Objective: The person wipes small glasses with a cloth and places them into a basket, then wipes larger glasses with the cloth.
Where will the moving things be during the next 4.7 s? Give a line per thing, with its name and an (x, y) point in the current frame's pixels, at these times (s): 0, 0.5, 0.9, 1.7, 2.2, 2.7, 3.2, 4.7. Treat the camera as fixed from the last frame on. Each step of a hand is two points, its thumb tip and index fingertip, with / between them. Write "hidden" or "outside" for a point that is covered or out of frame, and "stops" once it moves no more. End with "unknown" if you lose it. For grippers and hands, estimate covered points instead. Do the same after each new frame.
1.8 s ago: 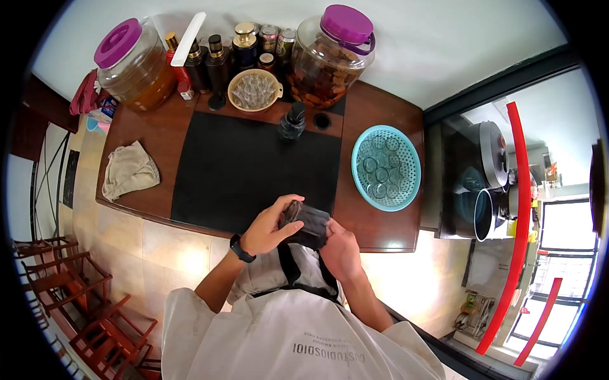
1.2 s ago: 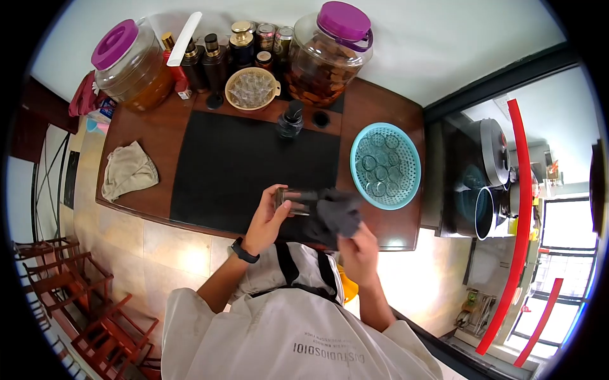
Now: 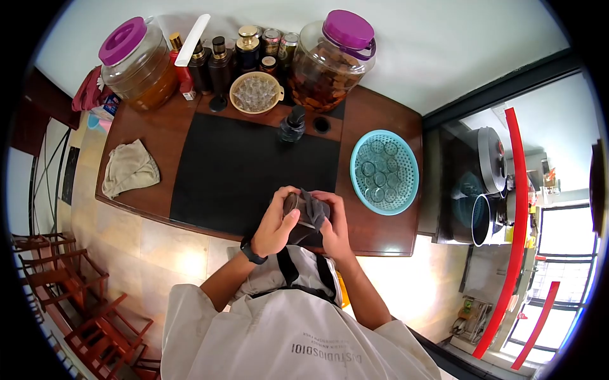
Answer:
dark gray cloth: (312, 214) (317, 204) (310, 221) (311, 215) (312, 208) (297, 226) (301, 198) (304, 222)
clear drinking glass: (299, 207) (299, 210) (301, 214) (299, 208) (300, 200) (290, 191) (293, 210) (297, 205)
left hand: (297, 209)/(296, 190) (306, 217)/(299, 192) (296, 196)/(302, 205) (304, 208)/(298, 197) (300, 196)/(303, 198) (282, 193)/(291, 169) (291, 204)/(290, 192) (301, 197)/(299, 193)
right hand: (322, 216)/(323, 199) (318, 206)/(312, 194) (305, 224)/(317, 207) (323, 196)/(310, 197) (312, 209)/(317, 198) (310, 211)/(296, 199) (298, 216)/(300, 195) (320, 198)/(311, 194)

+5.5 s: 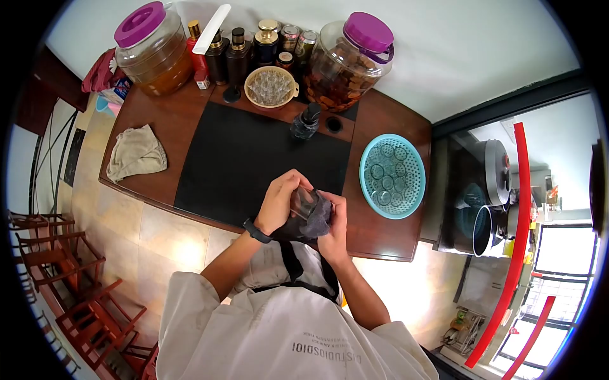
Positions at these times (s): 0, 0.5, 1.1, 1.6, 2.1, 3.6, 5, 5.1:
dark gray cloth: (313, 218) (313, 222) (319, 218) (324, 228) (315, 217) (350, 219) (342, 217) (340, 215)
clear drinking glass: (304, 202) (304, 203) (311, 203) (314, 213) (313, 205) (255, 187) stops
clear drinking glass: (383, 198) (383, 198) (383, 198) (383, 198) (383, 198) (379, 198) (291, 210) (292, 210)
left hand: (294, 176)/(306, 189) (291, 175)/(305, 184) (299, 175)/(312, 187) (319, 220)/(324, 213) (304, 188)/(311, 189) (257, 196)/(256, 176) (296, 207)/(299, 196) (295, 207)/(298, 199)
right hand: (312, 214)/(320, 196) (314, 215)/(322, 200) (317, 219)/(329, 195) (337, 199)/(315, 204) (327, 207)/(324, 199) (369, 206)/(376, 201) (354, 224)/(360, 215) (353, 224)/(357, 216)

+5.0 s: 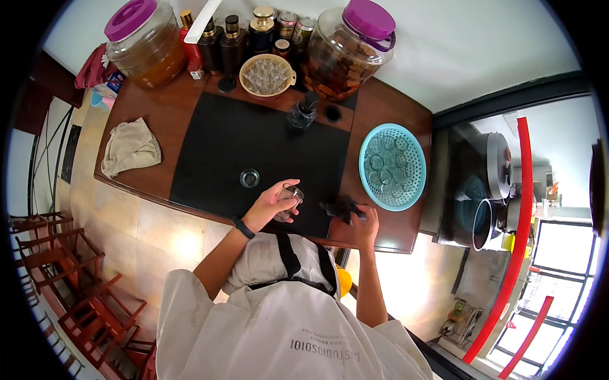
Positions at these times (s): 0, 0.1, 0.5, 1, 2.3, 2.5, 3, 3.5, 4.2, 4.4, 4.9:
dark gray cloth: (341, 209) (339, 207) (322, 219) (324, 206) (329, 196) (322, 196) (339, 192) (337, 205) (317, 206) (320, 206) (325, 205)
clear drinking glass: (288, 203) (289, 203) (298, 196) (309, 203) (319, 209) (311, 210) (323, 207) (306, 197) (311, 204) (319, 205) (325, 204)
left hand: (293, 200)/(296, 189) (293, 199)/(295, 191) (304, 201)/(304, 189) (318, 217)/(321, 194) (321, 220)/(326, 198) (316, 214)/(314, 196) (333, 217)/(327, 188) (313, 218)/(308, 181) (320, 215)/(312, 173) (326, 230)/(325, 167) (331, 229)/(326, 178)
right hand: (353, 215)/(359, 207) (352, 216)/(357, 208) (352, 216)/(349, 208) (346, 216)/(347, 206) (339, 188)/(322, 185) (331, 188)/(312, 187) (346, 197)/(327, 192) (355, 199)/(335, 189) (320, 198)/(324, 187) (340, 192)/(334, 188) (348, 191)/(326, 188)

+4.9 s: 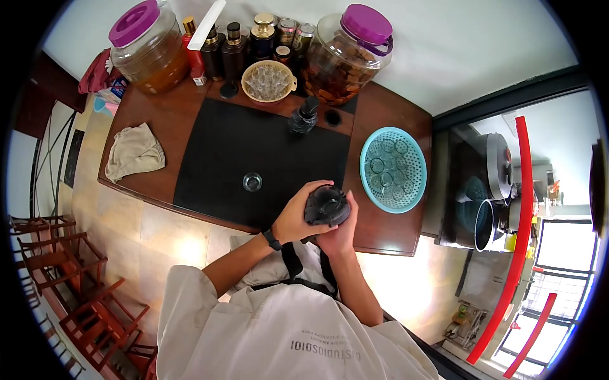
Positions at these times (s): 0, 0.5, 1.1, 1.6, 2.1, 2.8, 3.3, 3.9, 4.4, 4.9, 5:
dark gray cloth: (326, 207) (321, 208) (312, 219) (312, 210) (319, 222) (320, 213) (319, 215) (312, 215) (307, 231) (316, 223) (312, 225)
clear drinking glass: (326, 205) (322, 206) (307, 206) (310, 203) (318, 206) (312, 207) (311, 210) (301, 206) stops
left hand: (333, 230)/(327, 180) (325, 225)/(325, 176) (314, 192)/(312, 187) (323, 197)/(317, 189) (329, 223)/(329, 187) (318, 220)/(325, 185) (316, 225)/(326, 183) (299, 181)/(315, 182) (316, 190)/(317, 186) (311, 198)/(310, 187) (311, 206)/(313, 191)
right hand: (349, 193)/(327, 190) (342, 194)/(319, 192) (326, 200)/(323, 202) (329, 200)/(327, 198) (339, 196)/(319, 194) (317, 222)/(325, 196) (306, 226)/(308, 203) (304, 227)/(308, 212) (306, 230)/(306, 224) (312, 224)/(316, 202) (318, 224)/(317, 205)

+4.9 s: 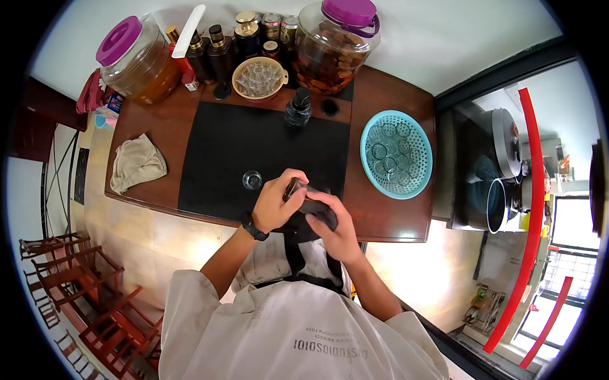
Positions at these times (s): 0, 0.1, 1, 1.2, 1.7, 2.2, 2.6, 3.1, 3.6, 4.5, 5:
dark gray cloth: (312, 217) (309, 218) (321, 206) (346, 200) (324, 190) (345, 206) (297, 208) (329, 186) (325, 226) (317, 222) (327, 220)
clear drinking glass: (298, 194) (299, 197) (307, 193) (299, 181) (289, 173) (297, 176) (283, 161) (305, 188) (312, 214) (304, 219) (247, 214)
left hand: (305, 191)/(303, 180) (305, 200)/(306, 184) (306, 190)/(303, 188) (289, 175)/(289, 180) (275, 171)/(278, 176) (283, 173)/(285, 177) (274, 163)/(288, 165) (302, 186)/(304, 179) (315, 228)/(318, 201) (306, 234)/(310, 207) (253, 224)/(248, 204)
right hand: (309, 218)/(309, 194) (315, 217)/(313, 198) (317, 211)/(324, 182) (342, 204)/(353, 184) (325, 196)/(324, 178) (360, 195)/(361, 189) (306, 220)/(302, 210) (346, 192)/(343, 182) (333, 215)/(327, 200) (316, 232)/(311, 218) (336, 222)/(335, 214)

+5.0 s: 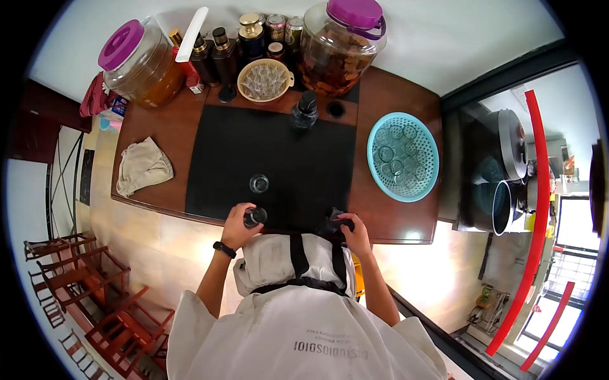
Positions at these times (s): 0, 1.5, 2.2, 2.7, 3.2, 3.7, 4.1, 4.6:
dark gray cloth: (334, 223) (339, 221) (340, 222) (331, 220) (349, 197) (354, 209) (344, 196) (331, 187)
clear drinking glass: (254, 218) (273, 158) stops
clear drinking glass: (385, 154) (385, 154) (376, 146) (336, 174) (318, 182) (345, 199) (349, 176) (328, 184)
left hand: (261, 227)/(255, 208) (382, 158)/(383, 144) (374, 162)/(372, 149) (331, 176)/(326, 151) (319, 187)/(320, 171) (338, 199)/(338, 185) (333, 207)/(340, 189) (337, 203)/(331, 175)
right hand: (343, 225)/(342, 217) (338, 226)/(338, 217) (337, 226)/(337, 218) (340, 220)/(341, 211) (330, 218)/(340, 195) (343, 217)/(356, 196) (365, 191)/(355, 184) (357, 206)/(367, 191)

